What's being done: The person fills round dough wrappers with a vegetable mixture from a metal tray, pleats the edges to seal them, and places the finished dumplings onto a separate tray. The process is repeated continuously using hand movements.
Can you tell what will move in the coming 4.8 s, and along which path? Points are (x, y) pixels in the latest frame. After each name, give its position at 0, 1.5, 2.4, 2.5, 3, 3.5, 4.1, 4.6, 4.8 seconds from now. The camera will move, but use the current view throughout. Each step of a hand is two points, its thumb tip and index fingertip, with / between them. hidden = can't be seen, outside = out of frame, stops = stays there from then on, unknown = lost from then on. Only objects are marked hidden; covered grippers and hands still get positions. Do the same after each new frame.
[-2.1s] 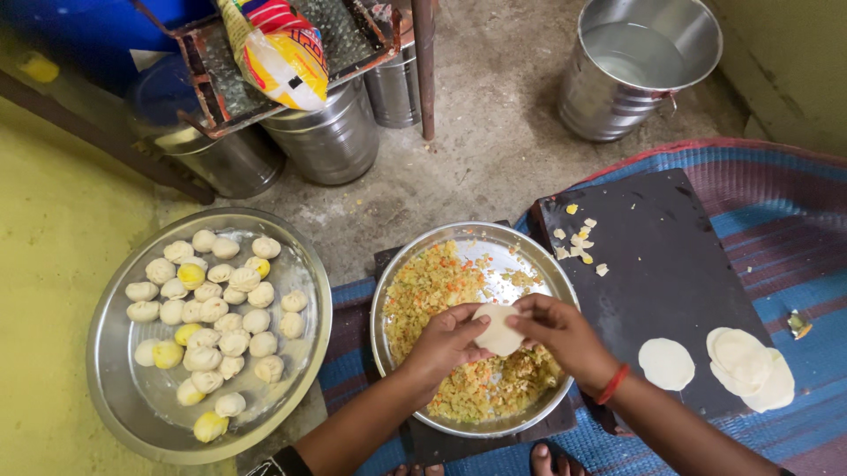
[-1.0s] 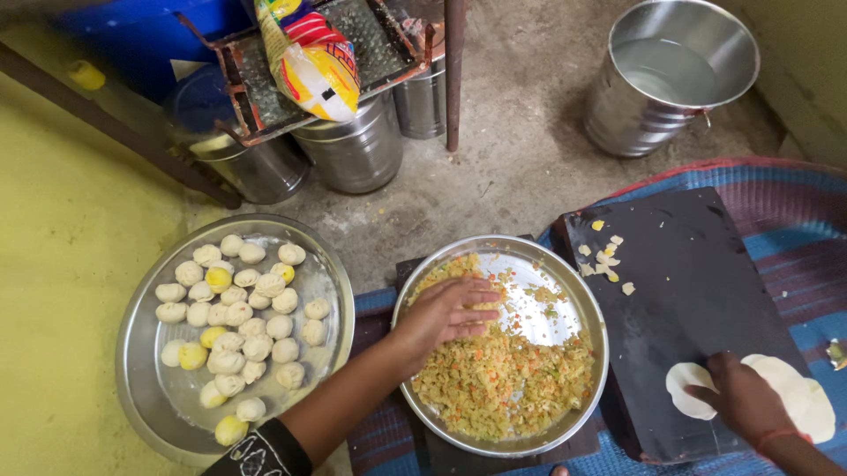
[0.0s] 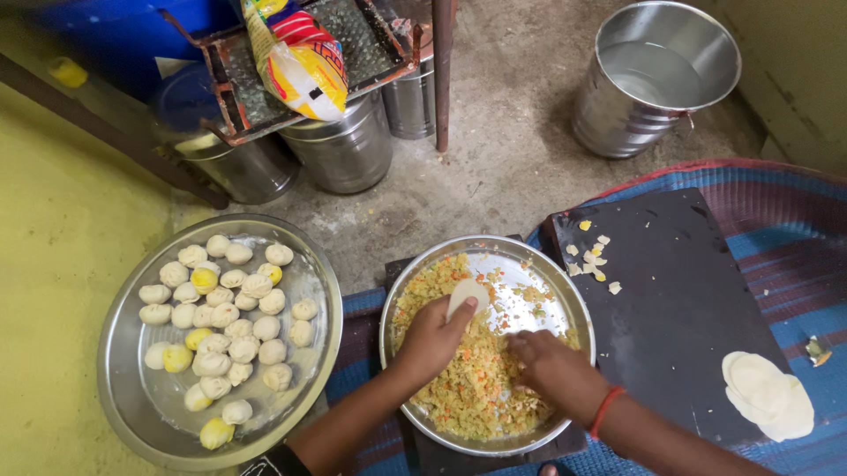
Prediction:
dough wrapper / dumpling: (467, 299) (482, 332) (494, 338) (496, 337) (502, 338) (501, 344) (507, 357) (510, 356) (512, 350)
left hand: (471, 301)/(473, 313) (469, 309)/(485, 314) (485, 318)/(510, 321) (484, 315)/(509, 321) (498, 325)/(515, 322) (511, 334)/(518, 330) (514, 348)/(519, 336) (512, 348)/(520, 335) (506, 334)/(517, 315)
right hand: (520, 383)/(506, 340) (530, 333)/(511, 304) (515, 338)/(511, 330) (524, 335)/(517, 324) (533, 346)/(529, 334) (528, 345)/(529, 337) (527, 354)/(529, 336) (528, 348)/(524, 333) (533, 339)/(532, 334)

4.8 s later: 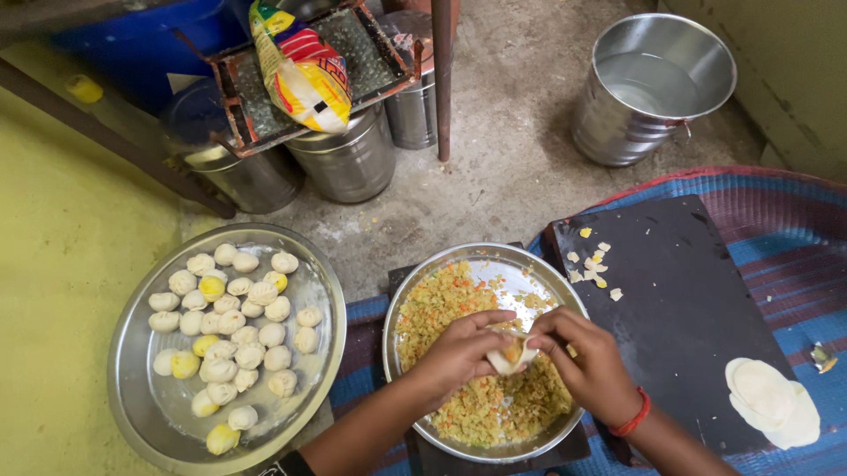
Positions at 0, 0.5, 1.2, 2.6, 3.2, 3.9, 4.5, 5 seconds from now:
dough wrapper / dumpling: (512, 353) (504, 322) (511, 339) (511, 336) (509, 332) (505, 329) (499, 329) (494, 333)
left hand: (507, 337)/(519, 319) (509, 319)/(521, 311) (513, 335)/(524, 321) (501, 326)/(511, 331) (502, 318)/(515, 323) (488, 292)/(511, 300) (470, 290)/(516, 310) (470, 286)/(512, 313)
right hand: (533, 343)/(533, 337) (529, 335)/(531, 323) (524, 340)/(526, 326) (521, 338)/(521, 328) (515, 331)/(525, 322) (511, 332)/(516, 317) (507, 336)/(507, 317) (511, 344)/(504, 333)

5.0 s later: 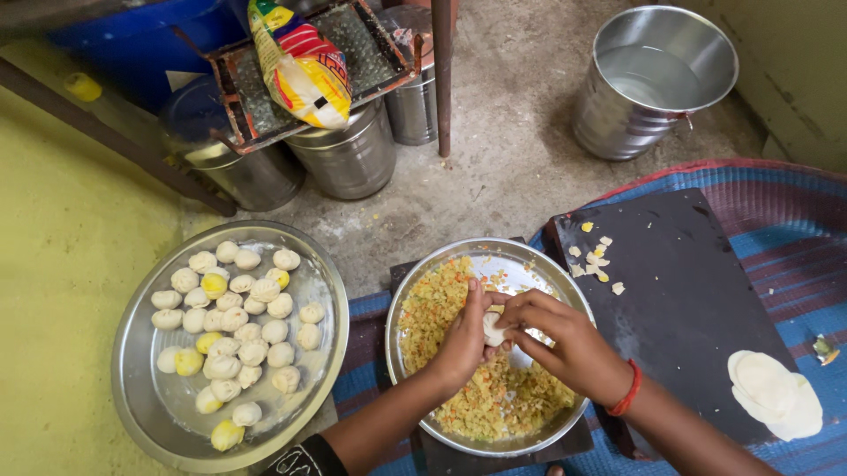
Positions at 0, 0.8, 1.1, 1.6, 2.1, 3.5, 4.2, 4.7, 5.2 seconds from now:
dough wrapper / dumpling: (495, 328) (499, 325) (511, 312) (514, 301) (507, 329) hidden hidden hidden (261, 389)
stack of dough wrappers: (776, 395) (776, 395) (776, 395) (776, 395) (776, 395) (764, 382) (777, 386) (685, 352) (663, 344)
left hand: (471, 282)/(512, 308) (484, 295)/(513, 307) (501, 311)/(512, 302) (523, 337)/(509, 286) (499, 306)/(513, 333) (292, 326)/(251, 298) (345, 320)/(326, 290) (364, 324)/(349, 292) (391, 329)/(379, 297)
right hand: (512, 339)/(505, 328) (514, 335)/(513, 328) (527, 321)/(522, 312) (532, 303)/(526, 306) (540, 336)/(522, 322) (758, 374)/(796, 384) (802, 382)/(810, 384) (727, 342)/(740, 317) (648, 349)/(671, 339)

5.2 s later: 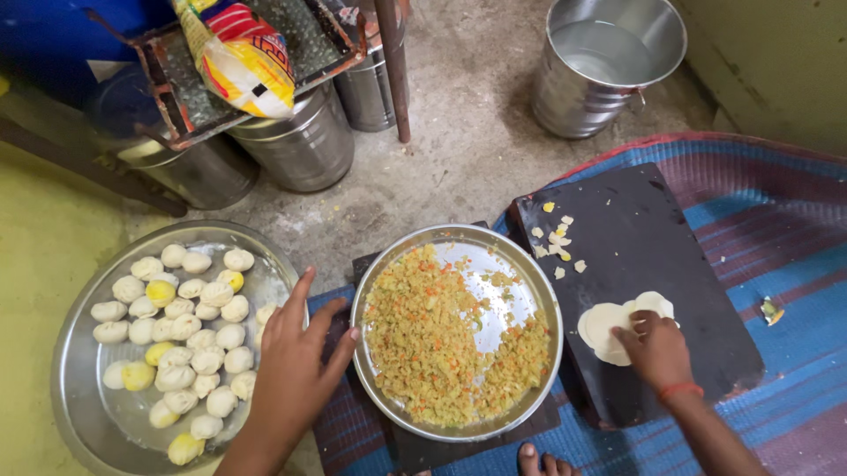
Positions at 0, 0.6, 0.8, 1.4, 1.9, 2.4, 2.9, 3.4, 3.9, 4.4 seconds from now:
dough wrapper / dumpling: hidden (645, 313) (645, 313) (559, 301) (397, 314) (372, 308) (415, 327) (462, 345) stops
left hand: (353, 336)/(339, 304) (369, 348)/(356, 316) (372, 350)/(358, 316) (439, 330)/(462, 338) (378, 299)/(395, 294) (349, 295)/(366, 288) (396, 307)/(406, 300) (443, 314)/(470, 322) (452, 328)/(471, 319) (444, 323)/(469, 318)
right hand: (614, 329)/(634, 318) (619, 329)/(638, 336) (623, 329)/(642, 316) (563, 297)/(567, 283) (472, 383)/(446, 362) (512, 351)/(484, 329) (500, 323)/(497, 309) (479, 346)/(465, 326) (477, 352)/(465, 339) (514, 310)/(505, 307)

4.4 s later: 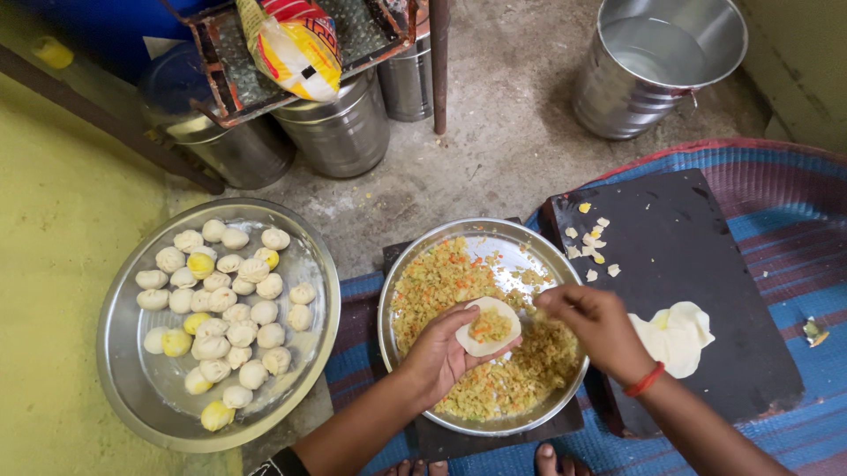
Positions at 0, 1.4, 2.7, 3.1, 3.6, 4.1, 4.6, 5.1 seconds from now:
dough wrapper / dumpling: (488, 327) (492, 320) (500, 337) (503, 341) (503, 334) stops
left hand: (472, 308)/(496, 306) (486, 308)/(498, 298) (503, 327)/(515, 320) (498, 332)/(500, 291) (505, 335)/(517, 314) (490, 309)/(509, 302) (500, 333)/(512, 318) (499, 326)/(513, 313)
right hand: (543, 301)/(534, 298) (523, 327)/(524, 309) (525, 338)/(524, 329) (523, 336)/(524, 328) (526, 334)/(524, 322) (532, 329)/(527, 322) (522, 339)/(521, 325) (525, 342)/(528, 328)

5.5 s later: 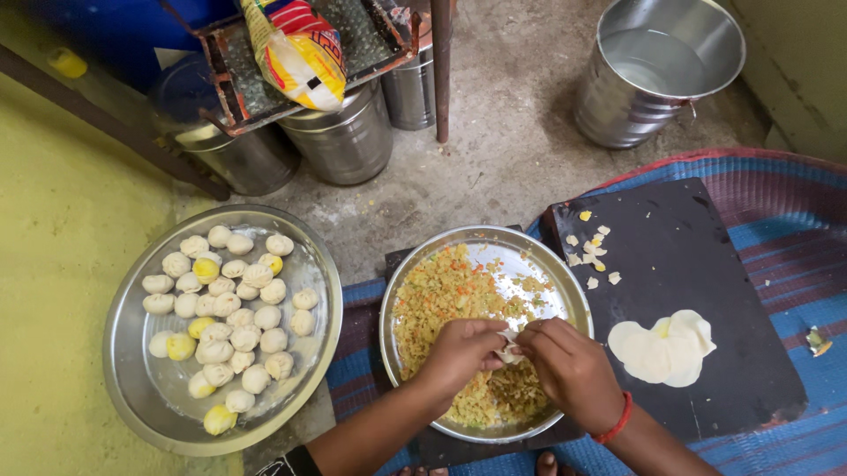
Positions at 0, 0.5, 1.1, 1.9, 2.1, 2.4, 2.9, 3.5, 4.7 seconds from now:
dough wrapper / dumpling: (510, 348) (507, 345) (510, 339) (491, 336) (493, 338) (490, 329) (495, 336) (495, 341) (516, 331)
left hand: (501, 334)/(511, 328) (505, 338)/(511, 324) (502, 334)/(507, 345) (460, 288)/(510, 322) (470, 295)/(506, 326) (453, 287)/(509, 313) (468, 299)/(510, 309) (474, 303)/(514, 315) (501, 318)/(511, 325)
right hand: (525, 351)/(523, 341) (514, 353)/(518, 343) (514, 340)/(516, 329) (502, 340)/(502, 329) (503, 349)/(491, 324) (507, 341)/(499, 327) (509, 337)/(504, 329) (515, 341)/(506, 335) (525, 323)/(524, 318)

